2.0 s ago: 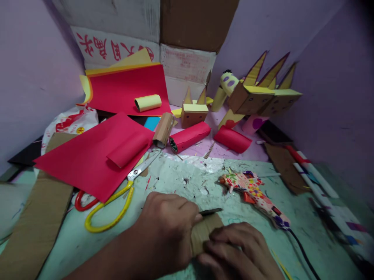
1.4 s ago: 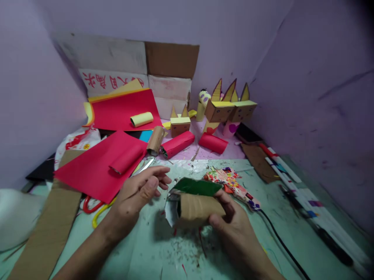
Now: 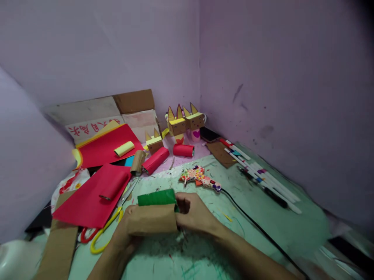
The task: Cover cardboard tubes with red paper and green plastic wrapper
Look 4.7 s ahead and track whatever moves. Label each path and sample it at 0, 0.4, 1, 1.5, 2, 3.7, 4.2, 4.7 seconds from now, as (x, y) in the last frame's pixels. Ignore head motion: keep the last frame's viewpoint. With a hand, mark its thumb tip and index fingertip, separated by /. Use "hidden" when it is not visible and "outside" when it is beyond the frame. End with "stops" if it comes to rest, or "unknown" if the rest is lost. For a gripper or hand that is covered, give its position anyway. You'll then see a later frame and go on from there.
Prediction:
brown cardboard roll with green lining: (153, 215) (161, 234) (158, 220) (152, 227) (135, 194) (138, 189) (144, 191) (143, 195)
short wide red paper-covered tube: (183, 150) (183, 150) (183, 150) (183, 150) (181, 151) (162, 183) (162, 190) (164, 197)
left hand: (151, 216)/(150, 213) (159, 229)/(152, 233) (149, 214)/(152, 222) (158, 226)/(155, 229) (130, 200)/(135, 192) (140, 203)/(143, 194) (142, 201)/(142, 187) (144, 203)/(144, 189)
right hand: (167, 219)/(166, 211) (164, 241)/(179, 231) (168, 219)/(165, 202) (156, 222)/(152, 222) (181, 149)/(182, 146) (160, 178)/(161, 179) (150, 198)/(158, 181) (143, 221)/(155, 190)

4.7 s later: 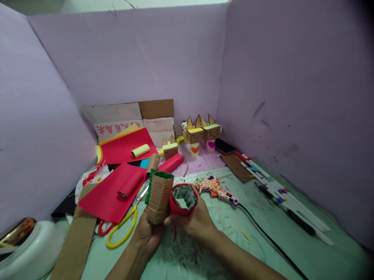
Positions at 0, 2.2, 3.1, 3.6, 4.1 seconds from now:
brown cardboard roll with green lining: (159, 197) (150, 219) (172, 204) (177, 194) (190, 181)
short wide red paper-covered tube: (183, 201) (174, 220) (167, 227) (163, 230) (174, 218)
left hand: (159, 205)/(161, 191) (126, 219)/(122, 223) (156, 193)/(145, 208) (151, 182)/(163, 183) (180, 238)/(177, 211)
right hand: (163, 221)/(175, 193) (164, 240)/(163, 218) (165, 234)/(168, 204) (165, 219)/(176, 197) (177, 213)/(183, 201)

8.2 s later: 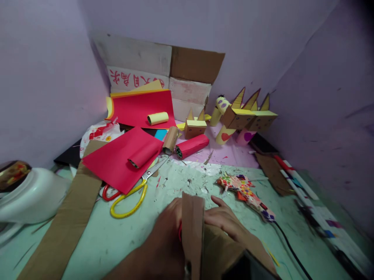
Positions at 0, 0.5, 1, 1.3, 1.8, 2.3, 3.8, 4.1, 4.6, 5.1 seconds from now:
brown cardboard roll with green lining: (215, 247) (216, 227) (218, 209) (226, 171) (224, 149) (192, 233) (202, 261) (202, 262) (208, 262) (194, 266)
short wide red paper-covered tube: hidden hidden (184, 223) (191, 220) (158, 171) (161, 160) stops

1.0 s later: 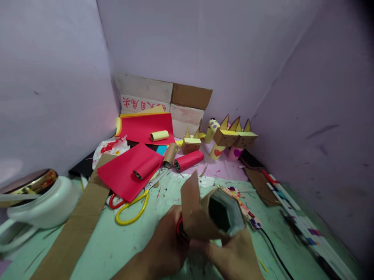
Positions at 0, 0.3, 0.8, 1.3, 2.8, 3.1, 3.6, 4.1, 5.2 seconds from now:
brown cardboard roll with green lining: (209, 212) (215, 180) (216, 163) (189, 234) (197, 261) (197, 260) (202, 259) (190, 265) (193, 258)
short wide red paper-covered tube: (182, 229) (188, 226) (160, 182) (162, 172) stops
left hand: (197, 245)/(194, 224) (195, 240)/(193, 217) (164, 188)/(154, 176) (183, 251)/(186, 228) (191, 266)/(193, 248) (194, 266)/(193, 248) (198, 262)/(198, 274) (183, 230)/(173, 244) (190, 236)/(183, 254)
right hand: (193, 235)/(198, 205) (206, 192)/(210, 174) (220, 174)/(217, 160) (211, 244)/(195, 230) (205, 265)/(206, 253) (210, 270)/(214, 240) outside/(191, 267) outside/(189, 277) outside

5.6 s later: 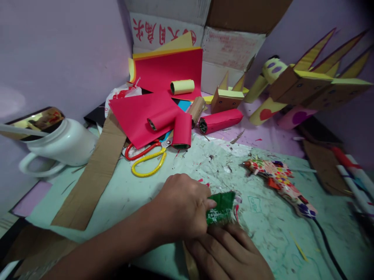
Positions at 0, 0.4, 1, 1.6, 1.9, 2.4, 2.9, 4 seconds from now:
brown cardboard roll with green lining: (210, 224) (210, 225) (211, 225) (212, 226) (224, 226) (223, 206) (220, 203) (221, 204)
left hand: (207, 202)/(197, 218) (210, 203)/(198, 216) (211, 205)/(197, 216) (213, 211)/(201, 223) (215, 210)/(203, 226) (219, 235)/(212, 186) (218, 221)/(206, 197) (204, 197)/(199, 178)
right hand: (202, 249)/(186, 242) (203, 251)/(190, 242) (205, 263)/(199, 246) (208, 251)/(210, 242) (217, 249)/(241, 196) (218, 219)/(234, 198) (221, 221)/(226, 197) (214, 220)/(230, 198)

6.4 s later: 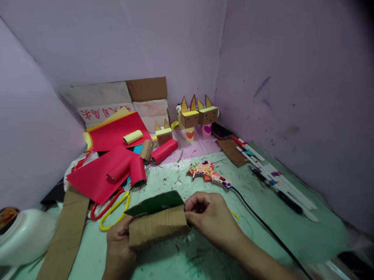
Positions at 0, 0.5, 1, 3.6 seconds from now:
brown cardboard roll with green lining: (158, 222) (161, 239) (163, 245) hidden
left hand: (155, 229)/(147, 222) (154, 220)/(161, 215) (155, 231)/(163, 235) unknown
right hand: (184, 216)/(184, 214) (188, 225)/(189, 232) (189, 233)/(188, 237) (141, 279)/(145, 196)

